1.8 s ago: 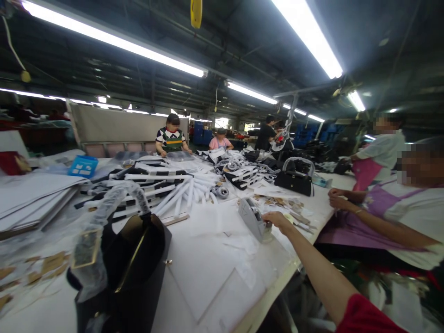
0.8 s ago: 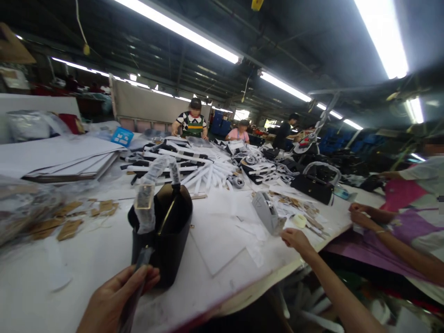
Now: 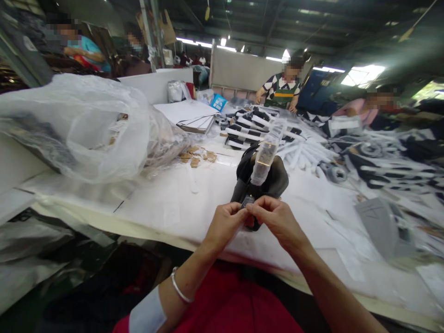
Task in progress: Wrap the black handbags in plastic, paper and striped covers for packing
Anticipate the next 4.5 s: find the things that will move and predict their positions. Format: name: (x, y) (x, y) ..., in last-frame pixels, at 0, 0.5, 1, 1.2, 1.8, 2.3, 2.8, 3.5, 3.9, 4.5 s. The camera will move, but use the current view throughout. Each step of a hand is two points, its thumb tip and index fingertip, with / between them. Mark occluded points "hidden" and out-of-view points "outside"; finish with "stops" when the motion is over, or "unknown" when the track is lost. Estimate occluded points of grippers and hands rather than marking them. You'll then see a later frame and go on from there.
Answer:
left hand: (254, 207)/(251, 217) (253, 211)/(252, 218) (257, 213)/(255, 220) (257, 213)/(255, 218) (253, 212)/(254, 221) (250, 206)/(250, 213) (254, 208)/(253, 216) (256, 210)/(252, 219) (254, 240)/(248, 253) (229, 232)/(225, 235)
right hand: (248, 203)/(255, 213) (254, 213)/(253, 214) (254, 212)/(254, 218) (265, 218)/(251, 213) (255, 209)/(245, 191) (260, 215)/(259, 217) (256, 200)/(254, 213) (249, 200)/(249, 207) (251, 196)/(250, 205) (300, 176)/(295, 174)

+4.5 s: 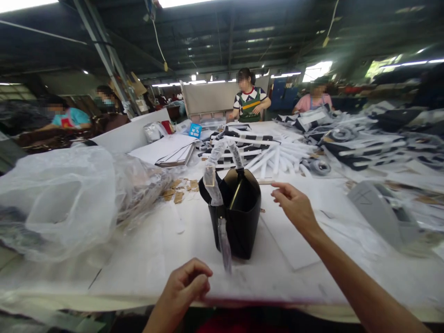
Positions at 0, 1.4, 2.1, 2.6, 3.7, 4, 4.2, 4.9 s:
black handbag: (234, 213) (223, 218) (224, 214) hidden (226, 211) (236, 207) (230, 207) (233, 209)
white wrapping paper sheet: (295, 227) (295, 227) (290, 286) (313, 239) (309, 214) stops
left hand: (211, 279)/(211, 282) (205, 247)/(196, 226) (239, 224)/(239, 220) unknown
right hand: (273, 189)/(271, 186) (253, 218)/(246, 205) (288, 246)/(288, 220) (310, 210)/(307, 201) (288, 219)/(283, 208) (241, 270)/(240, 233) (258, 266)/(251, 248) (377, 275)/(374, 281)

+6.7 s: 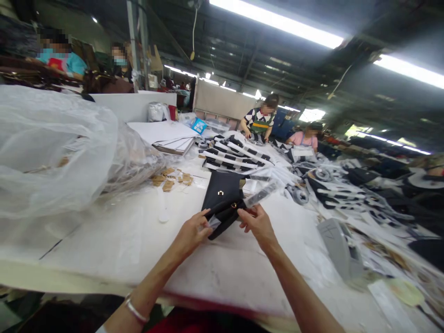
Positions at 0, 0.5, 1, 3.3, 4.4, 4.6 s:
black handbag: (224, 201) (206, 211) (209, 208) (197, 215) (226, 201) (228, 197)
clear plastic strap sleeve: (214, 223) (204, 239) (196, 246) (179, 290) (217, 249) (219, 244)
left hand: (211, 230)/(211, 233) (201, 247)/(200, 249) (197, 246)/(191, 252) (189, 289)/(181, 291) (218, 224)/(216, 235) (219, 217)/(218, 225)
right hand: (239, 210)/(244, 208) (226, 228)/(231, 224) (218, 243)/(224, 248) (212, 243)/(214, 247) (239, 221)/(234, 229) (232, 221)/(229, 229)

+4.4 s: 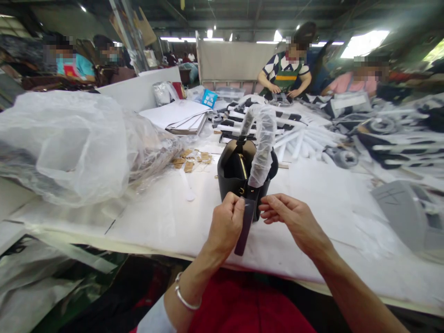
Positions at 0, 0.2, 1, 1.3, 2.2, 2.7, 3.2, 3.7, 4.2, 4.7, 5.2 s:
clear plastic strap sleeve: (244, 225) (245, 220) (245, 225) (248, 204) (247, 222) (245, 218) (246, 217) (245, 217) (249, 225) (245, 223) (247, 230)
left hand: (242, 200)/(242, 211) (242, 193)/(243, 201) (244, 201)/(245, 207) (246, 220)/(253, 202) (255, 198)/(254, 212) (259, 200)/(252, 209) (261, 201)/(252, 208) (259, 200)/(252, 208) (254, 203)/(256, 216) (247, 202)/(250, 215) (250, 206)/(254, 219)
right hand: (266, 197)/(261, 204) (258, 197)/(256, 204) (247, 195)/(249, 204) (246, 193)/(253, 204) (260, 190)/(260, 206) outside outside outside (283, 211)/(291, 221) (250, 200)/(257, 206) (247, 204)/(259, 203)

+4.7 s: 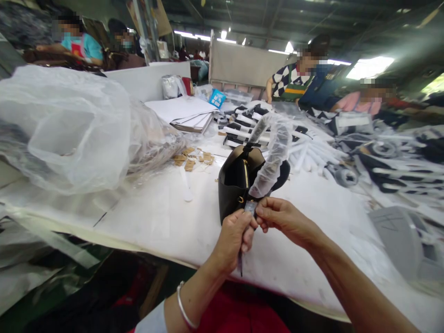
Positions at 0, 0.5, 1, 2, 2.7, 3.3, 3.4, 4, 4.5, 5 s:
black handbag: (246, 185) (245, 185) (244, 188) (243, 186) (241, 185) (244, 193) (245, 194) (250, 194) (257, 236) (249, 226)
clear plastic strap sleeve: (246, 233) (247, 239) (250, 238) hidden (245, 236) (250, 230) (250, 232) (301, 221) stops
left hand: (251, 211)/(252, 225) (255, 216)/(255, 230) (257, 217)/(260, 233) (253, 224)/(251, 234) (250, 220)/(253, 230) (254, 250)/(262, 265) (263, 269)/(265, 290) (234, 181)/(241, 179) (279, 207)/(275, 205) (243, 258)/(250, 223)
right hand: (256, 210)/(260, 216) (251, 213)/(262, 214) (255, 219)/(258, 224) (244, 218)/(256, 225) (253, 214)/(256, 225) (249, 205)/(256, 219) (250, 205)/(257, 219) (266, 210)/(279, 190) (294, 215)/(294, 191) (256, 270)/(255, 226)

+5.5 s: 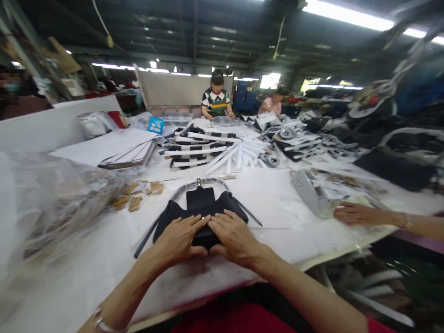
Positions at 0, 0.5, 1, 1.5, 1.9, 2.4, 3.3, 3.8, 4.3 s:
black handbag: (201, 220) (203, 221) (206, 224) (201, 218) (203, 218) (199, 215) (200, 217) (204, 219) (183, 222)
white wrapping paper sheet: (265, 201) (265, 201) (265, 201) (265, 201) (265, 201) (265, 201) (268, 197) (258, 205) (230, 212)
left hand: (204, 248)/(208, 217) (199, 240)/(209, 225) (203, 244)/(210, 227) (183, 239)/(200, 220) (184, 244)/(201, 229) (205, 239)/(208, 238) (203, 232)/(203, 235) (203, 234)/(203, 236) (199, 233)/(204, 224)
right hand: (211, 249)/(207, 224) (277, 231)/(270, 223) (263, 219)/(258, 214) (222, 231)/(202, 222) (218, 238)/(203, 227) (198, 242)/(198, 222) (270, 225)/(267, 226) (237, 185)/(240, 191) (218, 243)/(201, 227)

